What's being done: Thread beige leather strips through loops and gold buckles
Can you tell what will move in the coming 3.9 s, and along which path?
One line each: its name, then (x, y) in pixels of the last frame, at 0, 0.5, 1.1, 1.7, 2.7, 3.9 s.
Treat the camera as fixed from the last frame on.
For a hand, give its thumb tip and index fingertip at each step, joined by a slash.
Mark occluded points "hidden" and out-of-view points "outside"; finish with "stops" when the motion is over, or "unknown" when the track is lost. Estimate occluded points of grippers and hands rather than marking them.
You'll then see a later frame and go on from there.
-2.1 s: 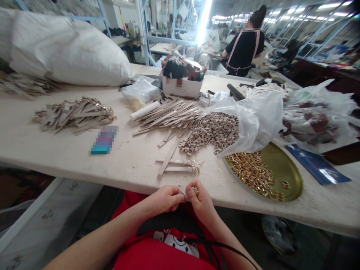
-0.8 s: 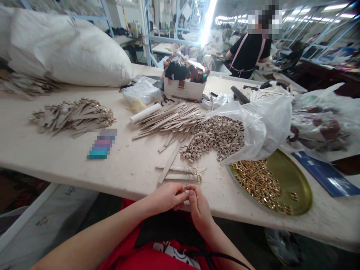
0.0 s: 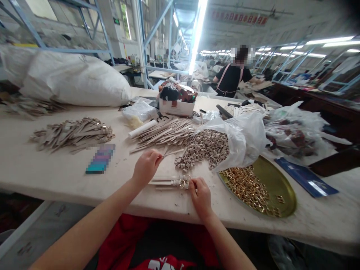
beige leather strip: (159, 160) (177, 206) (168, 209) (176, 196) (174, 193) (170, 207)
gold buckle: hidden hidden hidden hidden (200, 185) (184, 192)
small beige leather loop: hidden hidden (200, 162) (193, 177) hidden hidden
left hand: (162, 161)/(163, 162) (180, 183)/(182, 181) (180, 188)/(186, 183) (185, 187)/(187, 194) (182, 188)/(183, 196) (184, 194)/(184, 195)
right hand: (191, 182)/(189, 186) (176, 198)/(179, 207) (201, 164)/(198, 161) (195, 175)/(194, 172) (201, 187)/(201, 184) (184, 195)/(186, 188)

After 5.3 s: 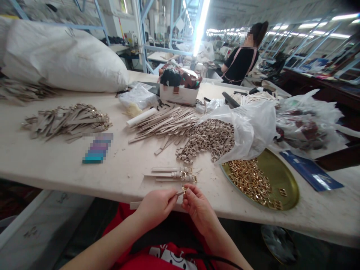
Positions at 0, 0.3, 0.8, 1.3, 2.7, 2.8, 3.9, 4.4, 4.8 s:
beige leather strip: (160, 200) (162, 200) (168, 199) (175, 199) (176, 200) (176, 199) (175, 197) (176, 179) (176, 177)
gold buckle: (184, 191) (184, 192) (184, 191) (185, 190) (178, 200) (178, 199) (175, 196) (176, 177) (175, 176)
small beige leather loop: hidden hidden hidden hidden hidden hidden hidden (191, 160) (191, 172)
left hand: (177, 196)/(176, 202) (177, 197)/(178, 202) (178, 198)/(180, 204) (180, 199)/(177, 207) (182, 197)/(176, 205) (182, 198)/(177, 206) (179, 200)/(172, 208) (180, 180)/(180, 185) (179, 177)/(179, 183)
right hand: (187, 190)/(186, 187) (187, 191)/(187, 189) (186, 192)/(184, 191) (188, 191)/(189, 194) (180, 200)/(180, 196) (180, 199)/(180, 197) (180, 196)/(182, 201) (195, 163)/(190, 162) (191, 170)/(190, 174)

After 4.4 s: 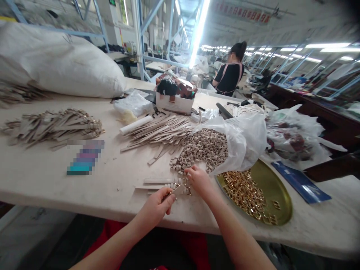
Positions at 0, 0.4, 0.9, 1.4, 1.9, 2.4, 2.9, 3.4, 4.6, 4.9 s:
beige leather strip: (170, 194) (170, 191) (172, 207) (171, 206) (170, 207) (169, 206) (168, 213) (167, 221) (167, 231) (167, 239)
gold buckle: (170, 192) (169, 190) hidden hidden hidden (169, 204) (173, 210) (172, 217) (178, 226) (178, 229)
small beige leather loop: (186, 172) (187, 185) (183, 204) (179, 202) (177, 203) (174, 203) hidden hidden hidden hidden
left hand: (175, 196)/(174, 200) (174, 192)/(173, 198) (174, 208)/(172, 217) (172, 207)/(167, 217) (170, 208)/(168, 218) (170, 208)/(173, 204) (171, 210)/(168, 207) (172, 219)/(169, 218) (172, 232)/(170, 232) (172, 241)/(171, 241)
right hand: (190, 175)/(186, 173) (186, 183)/(185, 188) (181, 202)/(177, 206) (178, 206)/(177, 204) (177, 200)/(174, 202) (177, 199)/(180, 205) (175, 208)/(178, 210) (171, 224)/(172, 222) (177, 229)/(173, 231) (176, 236)/(173, 241)

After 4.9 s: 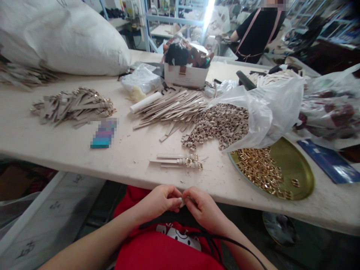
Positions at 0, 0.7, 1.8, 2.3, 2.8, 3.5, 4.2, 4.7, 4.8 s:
beige leather strip: (179, 201) (179, 202) (177, 198) (180, 194) (180, 174) (181, 179) (177, 169) stops
beige leather strip: hidden hidden hidden (171, 130) (171, 130) (170, 143) (187, 186) (160, 187) (163, 180)
gold buckle: (189, 195) (187, 201) (188, 197) (189, 194) (195, 186) (203, 176) (203, 171) (203, 168) (203, 168)
left hand: (183, 203)/(183, 203) (185, 202)/(177, 211) (185, 199)/(178, 209) (186, 194)/(178, 205) (186, 176)/(182, 178) (167, 151)/(164, 154) (176, 201)/(170, 196) (171, 158)/(169, 160) (177, 158)/(175, 160)
right hand: (187, 200)/(184, 203) (189, 201)/(185, 203) (187, 196)/(184, 197) (189, 193)/(185, 193) (188, 172)/(185, 170) (197, 174)/(200, 167) (205, 166)/(204, 172) (192, 210)/(188, 206) (209, 180)/(205, 180)

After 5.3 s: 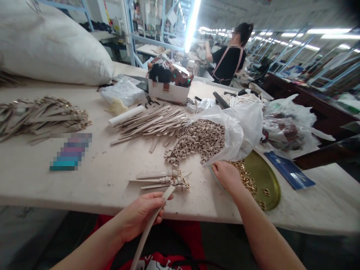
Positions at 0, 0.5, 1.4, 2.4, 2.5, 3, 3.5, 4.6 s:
beige leather strip: (149, 225) (145, 236) (154, 222) (166, 203) (164, 205) (154, 221) (158, 220) (154, 215)
gold buckle: hidden hidden hidden hidden hidden hidden (225, 175) (177, 191)
small beige leather loop: hidden (201, 158) (174, 202) hidden hidden hidden hidden hidden
left hand: (168, 198)/(172, 197) (165, 207)/(172, 196) (167, 218)/(173, 215) (173, 200)/(171, 208) (171, 202)/(170, 210) (167, 214)/(163, 219) (170, 214)/(165, 220) (164, 207)/(167, 210)
right hand: (213, 165)/(212, 167) (202, 160)/(202, 162) (170, 207)/(173, 204) (216, 166)/(214, 163) (218, 167)/(215, 165) (237, 168)/(238, 168) (226, 173)/(224, 174) (181, 192)/(181, 189)

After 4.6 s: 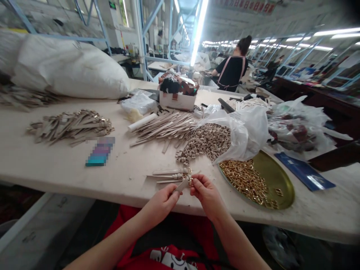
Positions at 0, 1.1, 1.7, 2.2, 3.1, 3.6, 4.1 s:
beige leather strip: (173, 194) (167, 202) (170, 201) (170, 203) (172, 205) (173, 207) (173, 204)
gold buckle: (190, 181) (181, 193) (184, 195) (183, 197) (174, 202) (175, 204) (176, 201)
left hand: (180, 192)/(182, 196) (177, 190)/(177, 197) (177, 195)/(180, 201) (173, 204)/(171, 212) (177, 207)/(176, 210) (178, 205)/(174, 210) (179, 203)/(175, 209)
right hand: (194, 180)/(193, 179) (184, 192)/(183, 189) (186, 192)/(185, 191) (184, 197)/(183, 194) (176, 206)/(176, 204) (176, 206)/(177, 206) (183, 199)/(184, 210)

